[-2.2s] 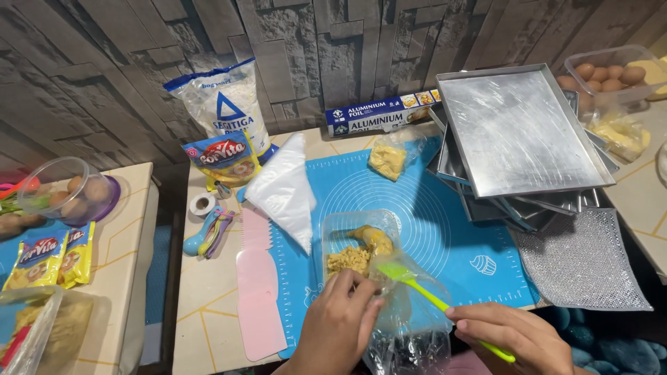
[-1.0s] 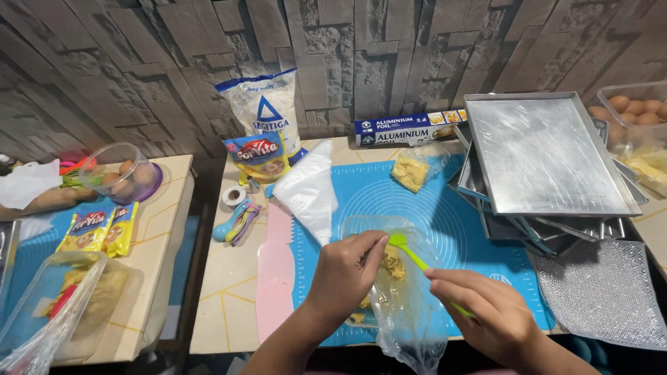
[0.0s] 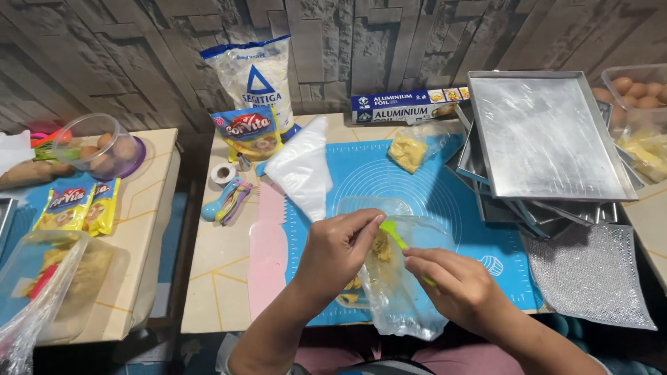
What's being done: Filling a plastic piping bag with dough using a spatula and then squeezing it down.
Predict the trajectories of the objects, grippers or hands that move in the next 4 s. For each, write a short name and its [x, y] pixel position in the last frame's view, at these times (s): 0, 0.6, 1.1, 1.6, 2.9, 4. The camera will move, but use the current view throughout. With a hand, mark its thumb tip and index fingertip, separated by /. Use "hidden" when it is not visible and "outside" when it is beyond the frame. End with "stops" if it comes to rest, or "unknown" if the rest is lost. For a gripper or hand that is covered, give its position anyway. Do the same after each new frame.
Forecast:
green silicone spatula: [406, 250] [402, 265] [442, 279] [456, 271] [426, 276] [416, 224]
clear piping bag with dough: [401, 276] [391, 291] [402, 294] [402, 286] [381, 291] [376, 276]
left hand: [379, 222]/[384, 218] [384, 230]/[390, 222] [392, 239]/[398, 235] [383, 229]/[387, 230] [377, 205]/[366, 226] [399, 213]/[400, 205]
right hand: [416, 271]/[410, 264] [410, 284]/[408, 283] [461, 320]/[462, 306] [471, 292]/[472, 288] [460, 322]/[456, 308] [422, 233]/[418, 233]

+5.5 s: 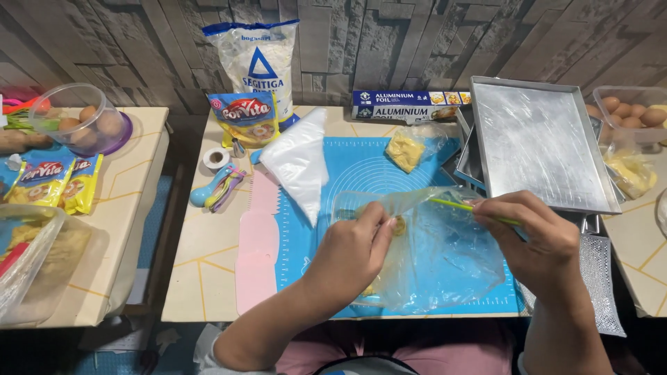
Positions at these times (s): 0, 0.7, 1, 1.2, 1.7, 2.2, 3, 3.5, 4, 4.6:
green silicone spatula: [466, 207] [450, 262] [411, 259] [439, 280] [428, 269] [443, 207] [396, 247] [414, 241] [438, 260] [443, 292]
clear piping bag with dough: [438, 250] [435, 279] [415, 286] [419, 291] [431, 278] [413, 241] [408, 245] [422, 238] [420, 241] [413, 264]
left hand: [392, 226]/[380, 232] [404, 231]/[395, 236] [404, 236]/[397, 242] [400, 234]/[394, 239] [393, 227]/[385, 232] [367, 227]/[353, 213] [404, 217]/[395, 219] [407, 209]/[397, 215] [410, 207]/[397, 215] [409, 200]/[397, 209]
right hand: [476, 218]/[477, 211] [476, 300]/[473, 289] [420, 273]/[411, 271] [473, 321]/[467, 305] [447, 303]/[450, 299] [452, 224]/[450, 219] [403, 253]/[397, 257] [425, 253]/[422, 260] [456, 297]/[453, 292] [505, 373]/[491, 347]

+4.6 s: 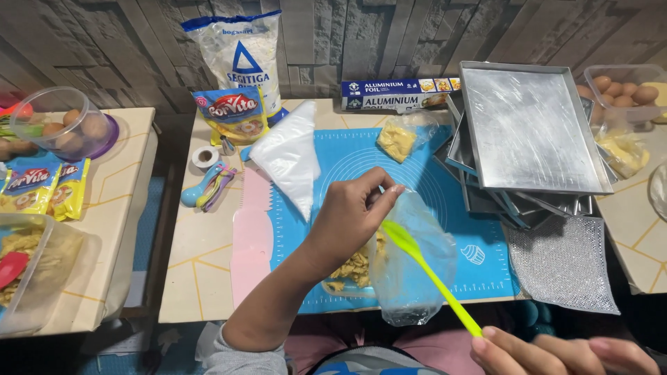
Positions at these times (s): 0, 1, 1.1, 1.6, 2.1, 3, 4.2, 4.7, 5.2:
green silicone spatula: [438, 282] [411, 245] [405, 250] [406, 271] [411, 262] [424, 194] [390, 243] [370, 245] [370, 245]
clear piping bag with dough: [406, 255] [417, 249] [419, 252] [419, 269] [415, 263] [403, 181] [356, 157] [377, 151] [342, 152]
left hand: [401, 191]/[389, 201] [399, 214]/[396, 221] [407, 221]/[402, 229] [394, 231]/[392, 238] [395, 239]/[394, 244] [407, 208]/[394, 220] [355, 152]/[373, 166] [393, 163]/[392, 159] [372, 194]/[372, 176]
right hand: [501, 360]/[487, 335] [424, 254]/[420, 260] [415, 257]/[408, 260] [430, 291]/[423, 292] [422, 275]/[423, 273] [443, 186]/[443, 186] [412, 215]/[417, 202] [370, 190]/[368, 194] [354, 167]/[352, 167]

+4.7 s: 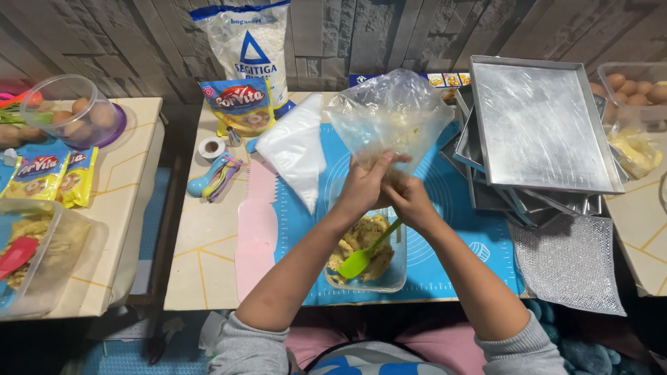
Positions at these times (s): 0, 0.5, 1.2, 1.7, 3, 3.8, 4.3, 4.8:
green silicone spatula: [377, 243] [377, 243] [397, 238] [443, 216] [415, 230] [406, 237] [417, 236] [408, 222]
clear piping bag with dough: [384, 146] [349, 146] [310, 177] [310, 193] [311, 180] [319, 192] [300, 185] [301, 193]
left hand: [400, 157]/[399, 154] [378, 189]/[378, 171] [304, 149]/[313, 167] [312, 161]/[317, 184] [309, 152]/[321, 165] [309, 159]/[325, 183] [278, 152]/[298, 171] [281, 161]/[298, 180]
right hand: [375, 185]/[374, 189] [360, 161]/[358, 162] [416, 227]/[412, 223] [484, 207]/[477, 205] [437, 225]/[434, 226] [428, 230]/[426, 232] [455, 228]/[449, 227] [434, 224]/[432, 218]

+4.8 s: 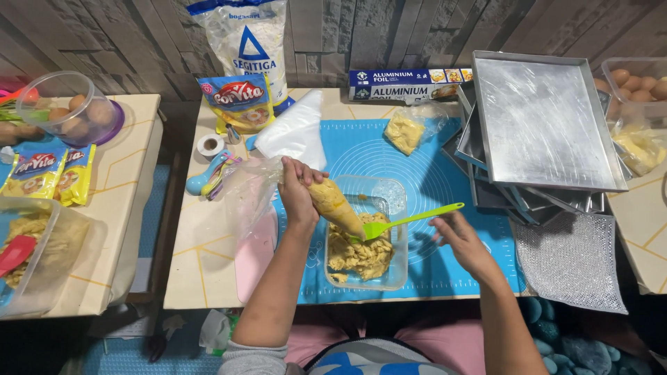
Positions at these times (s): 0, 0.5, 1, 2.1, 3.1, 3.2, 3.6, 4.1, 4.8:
green silicone spatula: [411, 219] [298, 189] stops
clear piping bag with dough: [302, 190] [380, 166] [476, 177] [520, 198] [502, 204] [497, 204] [444, 185] [399, 191] [247, 176]
clear rectangular dough container: [367, 233] [367, 233] [366, 233] [283, 234] [264, 232] stops
left hand: [282, 157]/[299, 176] [418, 188]/[408, 205] [345, 224]/[329, 196] [252, 227]/[241, 193] [236, 232]/[224, 196] [238, 226]/[226, 192] [325, 210]/[321, 179] [410, 230]/[385, 196] [281, 202]/[274, 183]
right hand: [436, 220]/[434, 214] [386, 202]/[389, 177] [489, 172]/[473, 179] [547, 188]/[533, 196] [521, 198]/[506, 200] [516, 192]/[501, 196] [456, 169]/[438, 180] [405, 174]/[381, 185] [620, 173]/[633, 172]

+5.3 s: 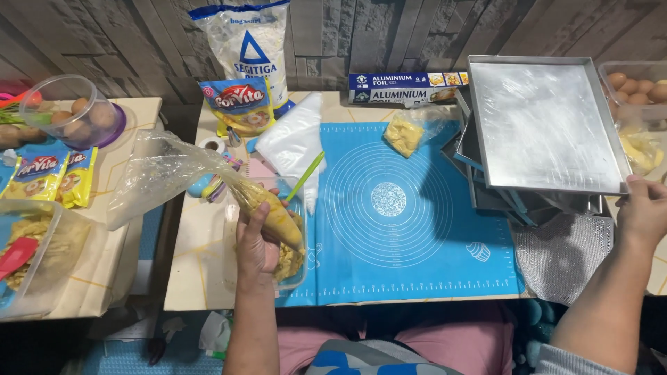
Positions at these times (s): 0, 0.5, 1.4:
clear piping bag with dough: [231, 182] [231, 184] [318, 172]
flat metal baking tray: [544, 124] [457, 188] [412, 238]
left hand: [266, 203]/[260, 187] [266, 203]/[257, 185] [345, 215]/[324, 186]
right hand: [634, 177]/[631, 179] [566, 231]/[563, 232] [491, 240]/[490, 240]

